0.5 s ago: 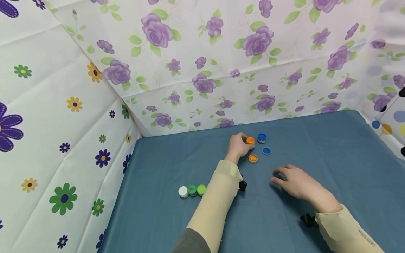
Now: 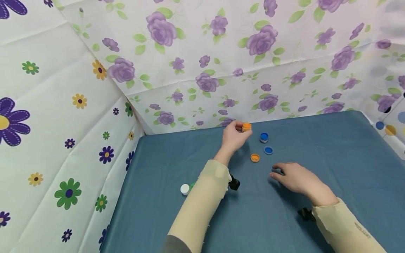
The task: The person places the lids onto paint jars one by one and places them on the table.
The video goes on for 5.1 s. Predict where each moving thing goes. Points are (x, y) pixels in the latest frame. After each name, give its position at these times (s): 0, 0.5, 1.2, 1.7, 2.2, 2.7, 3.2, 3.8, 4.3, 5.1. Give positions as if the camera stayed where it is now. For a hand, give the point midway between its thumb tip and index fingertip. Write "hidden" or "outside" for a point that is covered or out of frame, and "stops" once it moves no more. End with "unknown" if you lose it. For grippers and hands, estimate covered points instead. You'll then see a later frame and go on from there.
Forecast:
orange paint jar: (246, 127) (232, 147) (233, 164) (238, 165) (240, 167) (239, 167) (239, 170) (240, 172) (240, 171) (241, 177)
orange jar lid: (255, 158) (255, 158) (258, 159) (255, 158) (252, 159) (248, 164) (244, 167) (246, 170) (247, 170) (246, 176)
left hand: (244, 129) (231, 147) (231, 163) (236, 163) (235, 164) (235, 165) (236, 166) (238, 171) (238, 169) (241, 175)
right hand: (265, 171) (249, 157) (248, 155) (250, 157) (246, 157) (243, 163) (240, 166) (241, 172) (245, 166) (244, 174)

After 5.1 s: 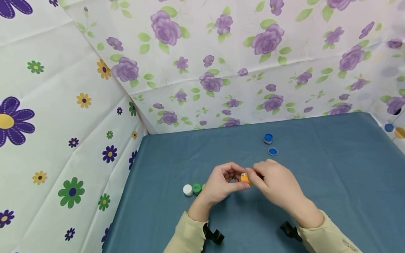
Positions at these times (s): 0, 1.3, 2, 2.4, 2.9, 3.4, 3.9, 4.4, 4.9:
orange paint jar: (245, 179) (244, 176) (238, 183) (237, 192) stops
orange jar lid: (250, 178) (251, 174) (238, 181) (237, 189) stops
left hand: (244, 177) (244, 177) (239, 183) (236, 191) (237, 189) (250, 154) (255, 141) (261, 133) (265, 136)
right hand: (247, 176) (244, 174) (260, 166) (265, 169) (271, 170) (280, 172) (280, 173) (280, 172) (281, 177)

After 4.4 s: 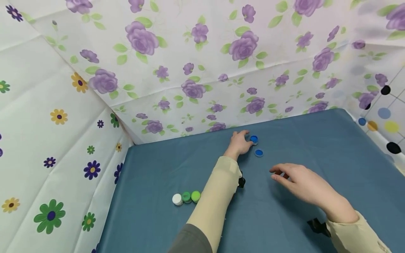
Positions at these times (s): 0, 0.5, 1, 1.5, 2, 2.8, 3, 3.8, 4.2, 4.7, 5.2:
dark blue paint jar: (254, 141) (254, 140) (246, 137) (235, 134) (227, 148) (226, 165) (230, 168) (234, 171) (232, 171) (233, 171) (238, 177)
dark blue jar lid: (258, 153) (258, 153) (258, 153) (258, 153) (257, 156) (255, 161) (250, 160) (239, 164) (238, 168) (238, 170) (245, 177)
left hand: (246, 135) (250, 137) (243, 136) (231, 132) (225, 144) (224, 161) (227, 162) (231, 166) (230, 165) (230, 166) (237, 174)
right hand: (265, 173) (266, 178) (268, 180) (258, 155) (251, 157) (248, 156) (244, 159) (234, 161) (233, 166) (233, 169) (242, 173)

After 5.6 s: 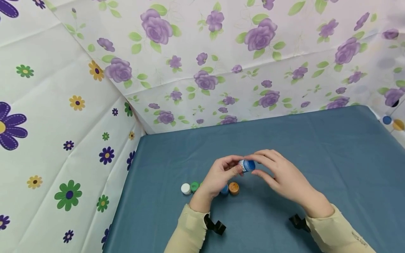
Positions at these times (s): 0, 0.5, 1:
dark blue paint jar: (244, 166) (248, 172) (247, 183)
dark blue jar lid: (251, 166) (256, 168) (249, 181)
left hand: (242, 163) (248, 172) (248, 179)

